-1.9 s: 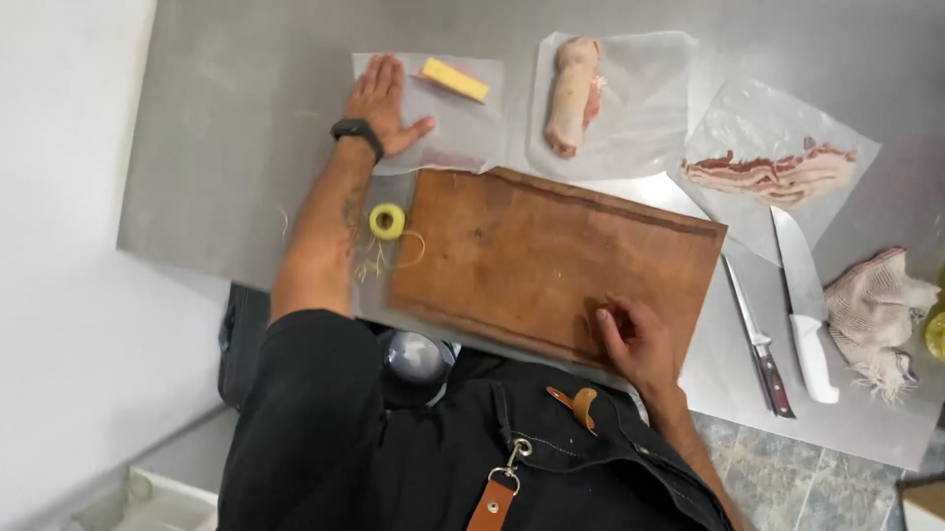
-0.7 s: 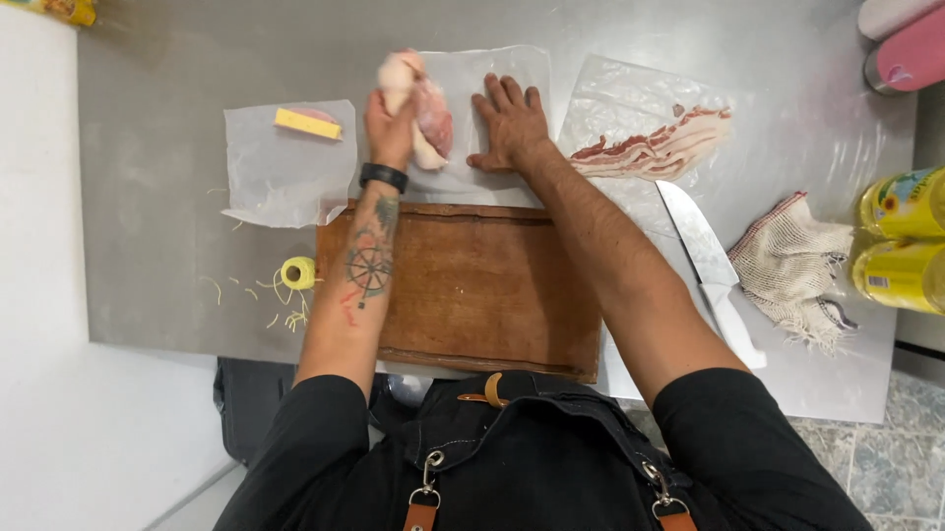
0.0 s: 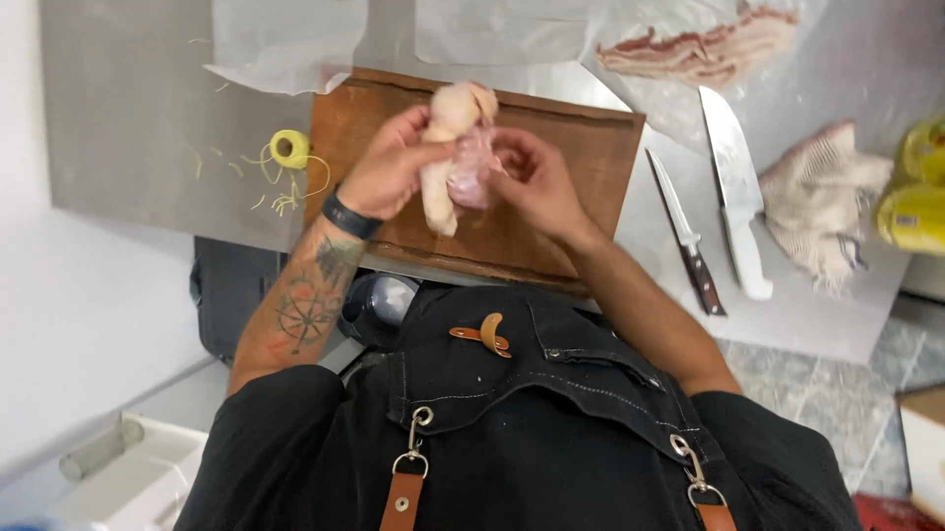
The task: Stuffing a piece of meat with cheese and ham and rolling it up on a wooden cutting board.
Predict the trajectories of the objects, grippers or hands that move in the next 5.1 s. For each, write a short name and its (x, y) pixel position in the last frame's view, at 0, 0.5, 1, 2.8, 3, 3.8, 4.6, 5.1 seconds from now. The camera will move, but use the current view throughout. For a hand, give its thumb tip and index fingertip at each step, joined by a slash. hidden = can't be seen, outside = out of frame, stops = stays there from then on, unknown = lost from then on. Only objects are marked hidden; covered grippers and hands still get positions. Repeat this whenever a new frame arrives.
raw boneless chicken piece: (461, 152) (480, 182) (480, 182) (434, 181) (428, 164) (455, 181) (418, 255) (449, 189)
left hand: (463, 146)/(459, 112) (412, 173)/(409, 160) (370, 201)/(377, 187) (460, 265)/(451, 253) (407, 246)/(401, 238) (434, 169)/(433, 178) (400, 240)/(414, 236) (451, 165)/(438, 163)
right hand: (483, 172)/(488, 131) (560, 205)/(579, 185) (536, 197)/(543, 193) (384, 172)/(364, 149) (482, 127)/(487, 124) (477, 169)/(468, 136) (463, 264)/(459, 254) (480, 174)/(490, 155)

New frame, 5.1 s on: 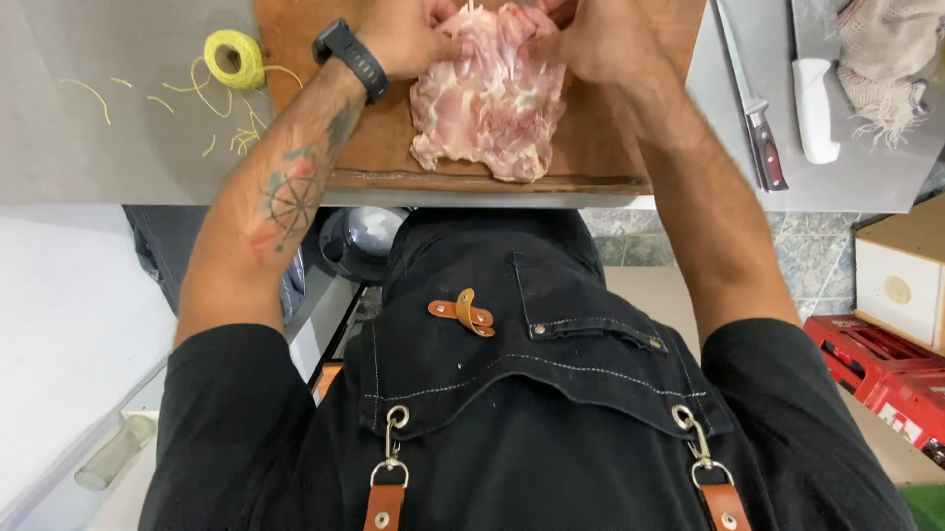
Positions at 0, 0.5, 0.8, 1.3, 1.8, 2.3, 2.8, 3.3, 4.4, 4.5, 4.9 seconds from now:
raw boneless chicken piece: (489, 91) (487, 67) (493, 58) (491, 77) (491, 90) (498, 78) (507, 68) (506, 85) (493, 72) (494, 62) (495, 71)
left hand: (472, 57)/(455, 57) (400, 18)/(379, 37) (448, 88)/(448, 83) (438, 105)/(431, 119) (411, 94)/(412, 102) (449, 76)/(419, 50) (481, 69)/(444, 55) (492, 99)/(477, 51) (465, 28)/(431, 24) (443, 4)/outside (425, 120)/(429, 117)

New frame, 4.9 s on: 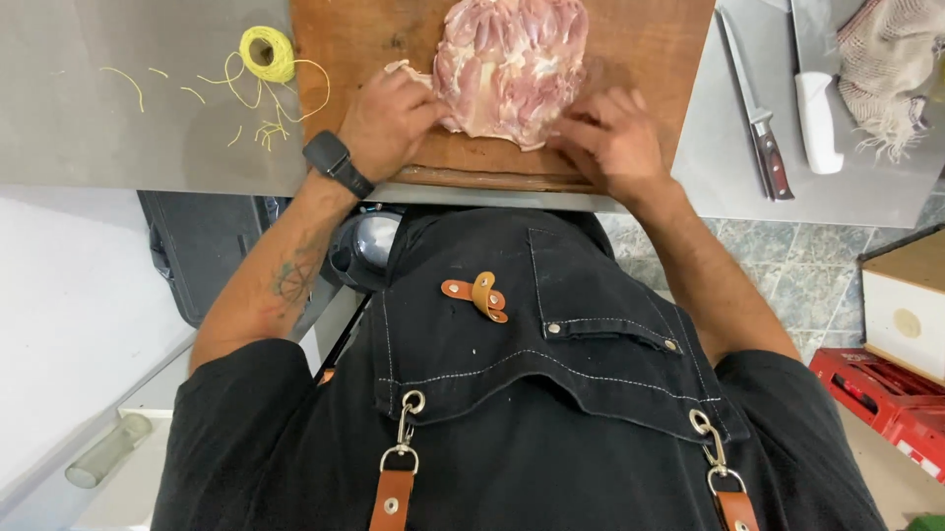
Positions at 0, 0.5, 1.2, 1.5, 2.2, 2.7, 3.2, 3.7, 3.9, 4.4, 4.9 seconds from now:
raw boneless chicken piece: (509, 69) (509, 50) (521, 71) stops
pink ham pieces: hidden hidden outside outside outside outside outside outside outside outside (654, 15)
translucent white wrapping sheet (chicken's): hidden hidden outside outside outside outside (333, 211) hidden hidden hidden hidden
translucent white wrapping sheet (cheese and ham's): outside outside outside outside outside outside outside outside outside (152, 241) (331, 267)
white woven cloth with red trim: (890, 71) (890, 71) (890, 71) (908, 86) outside (936, 64) (902, 72) stops
left hand: (441, 113)/(444, 110) (465, 97)/(470, 85) (500, 141)/(489, 104) (774, 163)/(793, 123) outside outside (306, 208)/(311, 206) outside outside (162, 310)/(151, 286) (325, 262)/(308, 245)
right hand: (547, 143)/(553, 124) (477, 114)/(481, 90) (698, 113)/(730, 87) unknown

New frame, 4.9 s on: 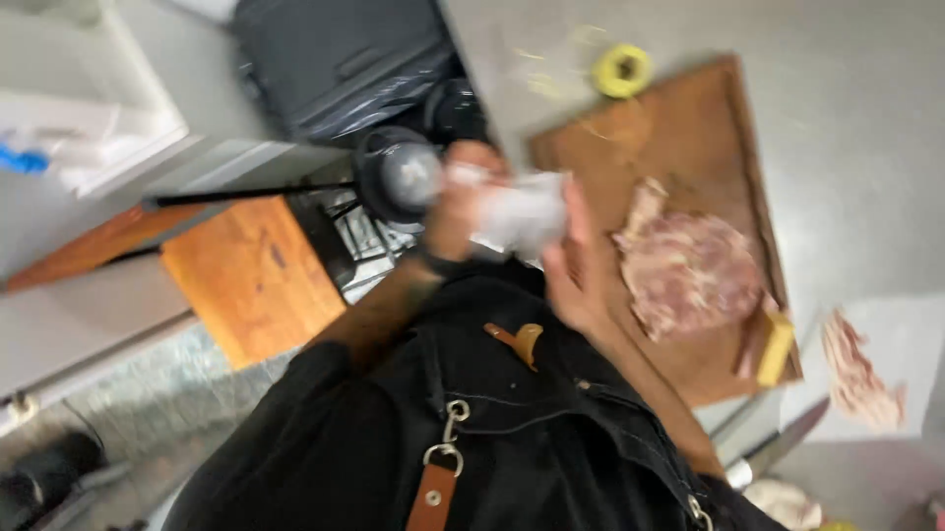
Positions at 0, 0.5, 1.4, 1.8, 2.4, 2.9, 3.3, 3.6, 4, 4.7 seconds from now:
yellow twine spool: (623, 71) (623, 71) (600, 57) (691, 49) (862, 33) hidden hidden hidden hidden hidden
yellow twine scraps: (540, 80) (540, 80) (540, 80) (540, 80) (540, 80) (556, 46) (596, 77) (620, 98) (620, 98) outside
black trash bin lid: (340, 52) (327, 19) outside (332, 5) stops
wooden cutting board: (672, 236) (672, 236) (672, 236) (672, 236) (672, 236) (672, 236) (672, 236) (672, 236) (706, 281) (707, 276)
left hand: (481, 184)/(482, 158) (378, 74)/(352, 62) outside (369, 10)/(368, 0) unknown
right hand: (557, 242)/(580, 198) (457, 112)/(438, 147) (555, 58)/(587, 57) unknown

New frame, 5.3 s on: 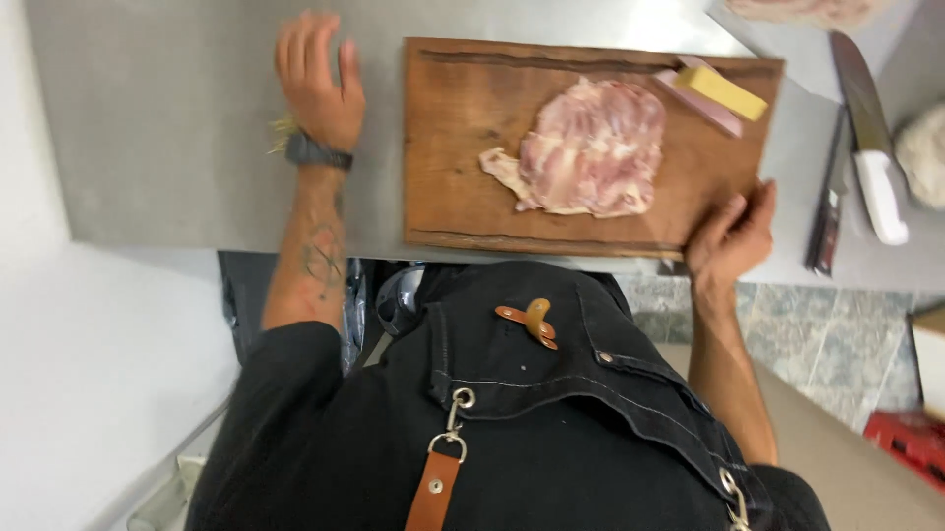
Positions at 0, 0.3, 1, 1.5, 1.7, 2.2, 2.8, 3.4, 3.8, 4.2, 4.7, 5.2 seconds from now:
yellow cheese stick: (722, 93) (722, 93) (714, 207) stops
pink ham pieces: (700, 102) (700, 102) (700, 102) (700, 102) (706, 98) (709, 123) stops
wooden cutting board: (586, 148) (564, 147) stops
thin boning knife with dark red handle: (834, 196) (834, 196) (834, 196) (834, 196) (820, 188) (797, 188) (714, 160) (703, 159) (717, 164) (741, 170) (775, 172) (740, 155)
left hand: (346, 47)/(339, 29) (603, 43)/(597, 60) (695, 206)/(724, 186) (671, 133)/(676, 111) (681, 116)/(716, 51) (681, 128)/(679, 108) (752, 196)/(707, 124) (745, 185)/(705, 128) (717, 163)/(711, 124) (698, 136)/(698, 120) (714, 157)/(702, 143) (718, 151)/(715, 114)
right hand: (738, 198)/(765, 179) (752, 190)/(787, 171) (773, 124)/(775, 106) (776, 145)/(792, 114) (830, 207)/(856, 180) (812, 229)/(835, 193) (771, 195)/(753, 149) (733, 174)/(752, 176) (754, 174)/(758, 178) (761, 184)/(773, 187) (800, 189)/(807, 195) (772, 168)/(772, 173)

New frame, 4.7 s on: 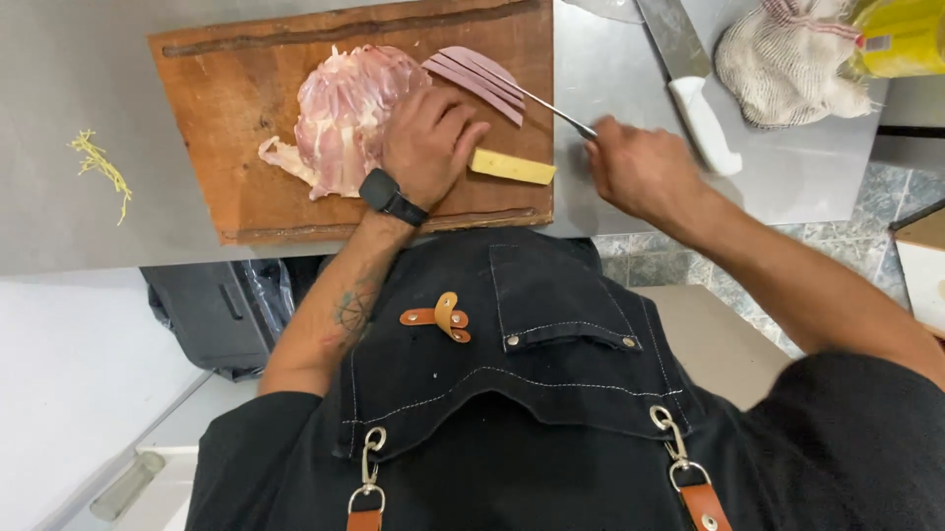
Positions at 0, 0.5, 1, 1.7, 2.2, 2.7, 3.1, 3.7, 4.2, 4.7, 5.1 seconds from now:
yellow cheese stick: (512, 168) (512, 168) (512, 168) (512, 168) (512, 168) (512, 168) (512, 168) (512, 168) (512, 168) (484, 169) (483, 123)
pink ham pieces: (477, 81) (477, 81) (477, 81) (452, 46) (348, 163) (331, 196) (328, 181) (323, 178) (318, 190) (320, 181) (320, 181)
thin boning knife with dark red handle: (579, 127) (548, 110) (557, 103) (616, 131) stops
left hand: (486, 124)/(468, 111) (498, 115)/(479, 75) (500, 74)/(496, 63) (450, 70)/(445, 52) (356, 158)/(362, 140) (364, 161)/(360, 148) (352, 118)/(354, 118) (345, 156)/(338, 146) (351, 155)/(358, 142) (368, 180)/(371, 147) (445, 157)/(444, 129)
right hand: (587, 146)/(603, 150) (570, 124)/(576, 127) (561, 126)/(581, 130) (614, 160)/(629, 136) (435, 188)/(431, 164) (376, 195)/(385, 187) (369, 155)/(354, 115) (367, 134)/(333, 93) (387, 146)/(364, 132) (479, 197)/(481, 167) (514, 148)/(527, 137)

